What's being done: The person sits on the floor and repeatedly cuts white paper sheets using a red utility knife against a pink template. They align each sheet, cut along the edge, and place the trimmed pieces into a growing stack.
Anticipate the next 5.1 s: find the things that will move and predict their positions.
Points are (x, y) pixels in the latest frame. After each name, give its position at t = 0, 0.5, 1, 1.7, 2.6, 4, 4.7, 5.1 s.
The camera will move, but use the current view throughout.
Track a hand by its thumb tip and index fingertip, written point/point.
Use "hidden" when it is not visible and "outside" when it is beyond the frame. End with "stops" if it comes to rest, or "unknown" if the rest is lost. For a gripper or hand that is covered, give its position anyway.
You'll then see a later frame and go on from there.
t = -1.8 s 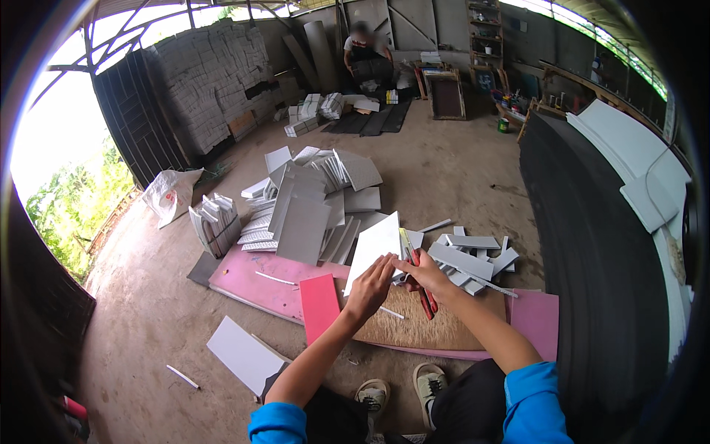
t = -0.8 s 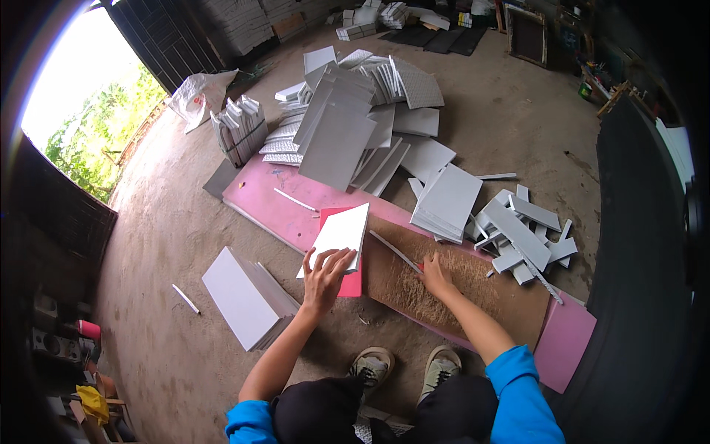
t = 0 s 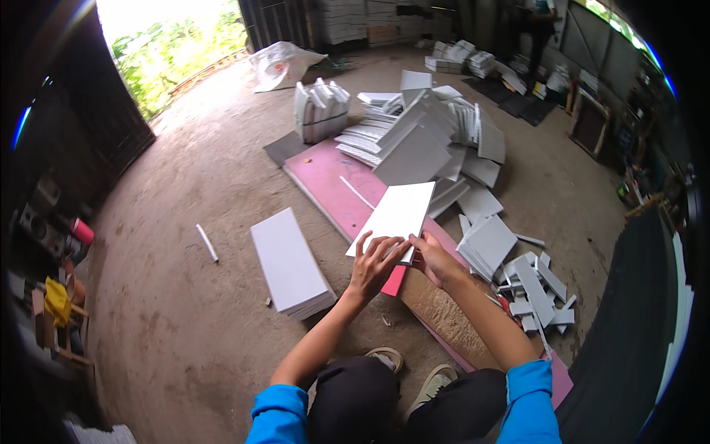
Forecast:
pink rectangular template: (394, 280) (394, 280) (394, 280) (394, 280) (394, 280) (431, 277) stops
white foam sheet: (394, 220) (288, 254) (292, 257) stops
white foam sheet: (490, 243) (490, 243) (490, 243) (490, 243) (475, 281) (410, 268) stops
left hand: (398, 259)/(407, 242) (295, 276)/(269, 266) (299, 282)/(271, 270) (458, 260)/(460, 246) (454, 229)/(454, 221) (409, 288)/(404, 276) stops
right hand: (412, 235)/(406, 234) (320, 277)/(337, 251) (324, 291)/(341, 264) (499, 284)/(503, 281) (502, 275)/(517, 256) (448, 296)/(455, 286) stops

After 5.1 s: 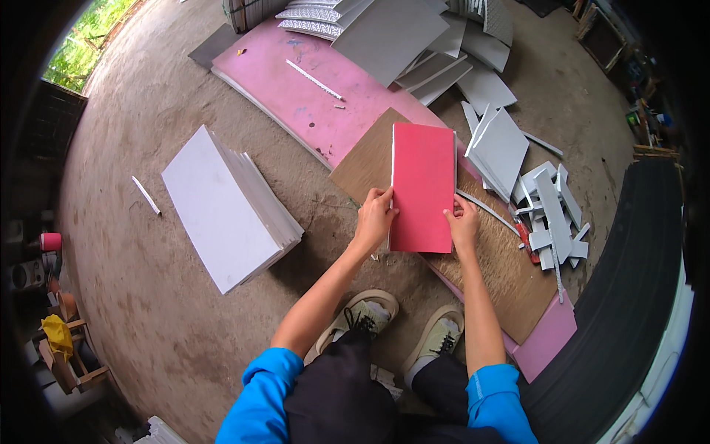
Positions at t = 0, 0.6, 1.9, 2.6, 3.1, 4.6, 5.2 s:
red utility knife: (525, 240) (525, 240) (525, 240) (531, 240) (504, 201) (472, 219) (458, 190)
white foam sheet: (393, 178) (394, 180) (449, 166) (444, 190) stops
left hand: (395, 210)/(393, 186) (395, 213)/(393, 185) (436, 210)/(439, 179) (435, 217)/(445, 186) (438, 223)/(434, 173) (430, 228)/(431, 168) (434, 232)/(435, 171)
right hand: (445, 211)/(454, 195) (444, 212)/(455, 195) (437, 209)/(449, 194) (512, 238)/(520, 228) (490, 203)/(494, 200) (466, 221)/(466, 219) (452, 183)/(453, 185)

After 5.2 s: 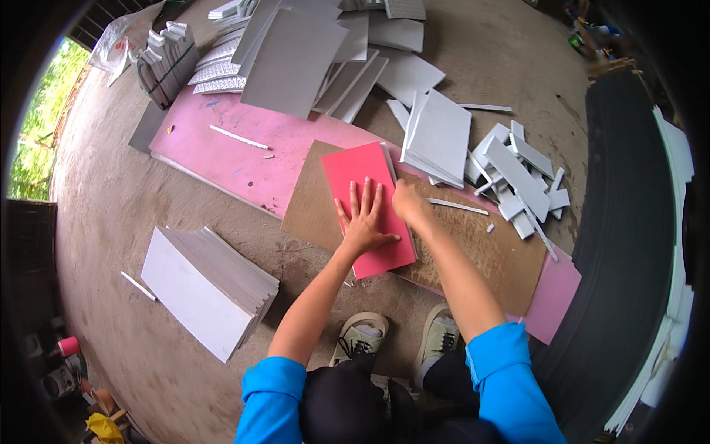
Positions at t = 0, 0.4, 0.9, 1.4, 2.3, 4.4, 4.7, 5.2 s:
red utility knife: (404, 198) (422, 285) (416, 221) (453, 216) (508, 290) (486, 294) (489, 298) (479, 279)
pink rectangular template: (368, 209) (364, 206) (366, 208) (317, 197) stops
white foam sheet: (392, 169) (392, 169) (395, 197) (406, 210) (452, 292) (453, 304) (465, 300) (463, 288)
left hand: (398, 242)/(379, 184) (394, 232)/(372, 182) (386, 227)/(379, 199) (363, 206)/(345, 173) (453, 209)/(460, 192) (480, 218)/(477, 200) (484, 216)/(484, 203) (480, 211)/(480, 196)
right hand: (400, 189)/(402, 189) (419, 280)/(424, 279) (405, 202)/(415, 206) (432, 203)/(444, 203) (492, 240)/(494, 238) (473, 246)/(471, 237) (475, 247)/(471, 245) (464, 235)/(463, 221)

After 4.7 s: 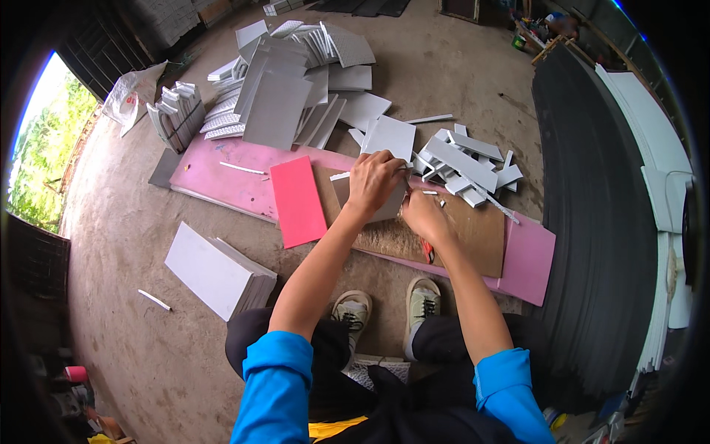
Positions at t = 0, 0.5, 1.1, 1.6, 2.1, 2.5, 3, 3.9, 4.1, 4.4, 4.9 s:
red utility knife: (419, 224) (414, 220) (410, 228) (406, 229) (409, 242) (406, 215) (404, 210) (399, 252) (413, 262) (474, 189) (479, 189)
white foam sheet: (372, 196) (370, 196) (367, 195) (369, 190) (364, 189) (366, 189) (366, 192) (367, 195) (364, 198) (396, 198) (398, 205)
left hand: (403, 173)/(402, 166) (402, 173)/(400, 164) (392, 175)/(393, 170) (397, 175)/(392, 170) (398, 172)/(389, 163) (404, 171)/(395, 164) (406, 174)/(392, 167) (406, 182)/(395, 176) (402, 180)/(389, 176) (380, 153)/(361, 142) (363, 160)/(353, 138)
right hand: (408, 200)/(410, 205) (403, 199)/(405, 194) (398, 210)/(403, 212) (395, 214)/(398, 218) (403, 233)/(406, 239) (402, 220)/(409, 224) (400, 213)/(406, 215) (392, 242)/(397, 244) (401, 241)/(405, 249) (451, 177)/(462, 183) (455, 189)/(467, 184)

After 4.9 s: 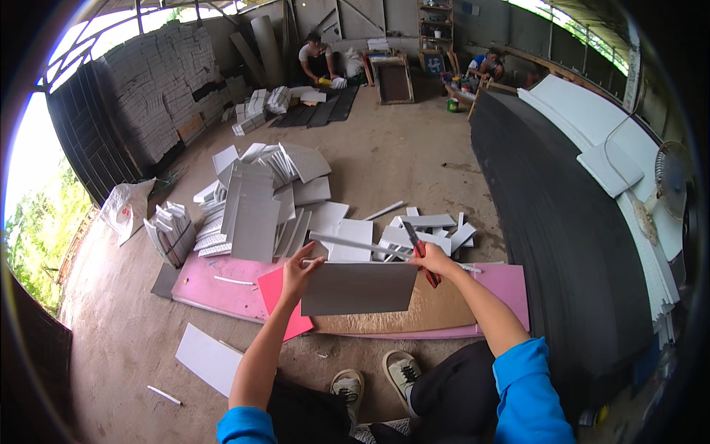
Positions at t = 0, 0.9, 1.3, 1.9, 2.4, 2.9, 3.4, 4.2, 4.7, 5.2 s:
red utility knife: (423, 256) (369, 299) stops
pink rectangular template: (283, 303) (283, 303) (283, 303) (283, 303) (283, 303) (283, 303) (283, 303) (283, 300) (315, 292) (312, 295)
white foam sheet: (358, 287) (276, 297) (201, 339) (218, 360) stops
white foam sheet: (353, 240) (353, 240) (353, 240) (353, 240) (353, 240) (354, 245) (345, 245) (340, 292) (298, 296) (334, 281)
thin white offcut strip: (357, 244) (413, 235) stops
left hand: (323, 259)/(315, 244) (251, 323)/(251, 318) (217, 375)/(206, 372) (232, 370)/(211, 373) (270, 330)/(249, 317) (344, 264)/(333, 255) (314, 243)/(306, 237) (278, 312)/(263, 316) (299, 312)/(296, 312) (316, 313)/(296, 305)
right hand: (407, 263)/(417, 256) (330, 293)/(334, 292) (226, 333)/(225, 319) (241, 360)/(241, 335) (294, 325)/(288, 312) (375, 267)/(380, 259) (369, 246)/(376, 222) (352, 289)/(359, 287) (333, 287)/(333, 276) (344, 288)/(338, 280)

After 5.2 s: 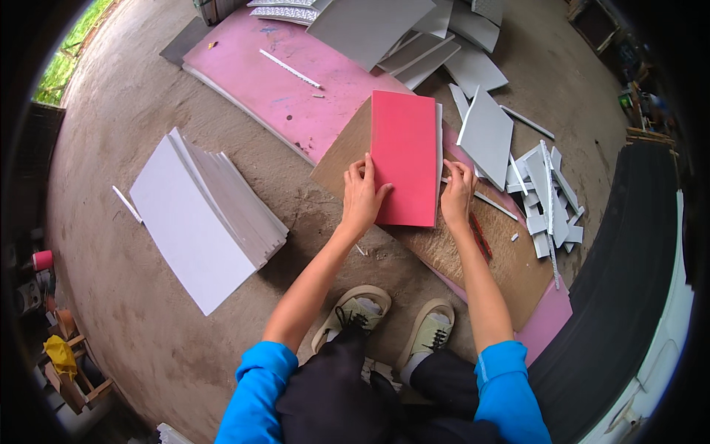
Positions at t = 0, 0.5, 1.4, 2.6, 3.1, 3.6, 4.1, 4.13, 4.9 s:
red utility knife: (479, 236) (479, 236) (479, 236) (479, 236) (479, 236) (479, 236) (479, 236) (479, 236) (473, 219)
white foam sheet: (438, 155) (440, 163) (383, 137) (379, 137) (379, 135) (377, 136) (381, 128) (382, 126) (475, 169)
left hand: (390, 185)/(368, 154) (393, 192)/(372, 159) (390, 195)/(376, 156) (385, 199)/(377, 158) (390, 203)/(379, 157) (392, 206)/(380, 159) (395, 196)/(388, 142) (398, 200)/(401, 146) (418, 229)/(424, 158)
right hand: (447, 178)/(447, 162) (473, 187)/(474, 179) (432, 198)/(441, 182) (437, 197)/(443, 182) (439, 195)/(445, 180) (438, 195)/(444, 179) (431, 191)/(443, 180) (430, 191)/(442, 180) (460, 225)/(470, 215)

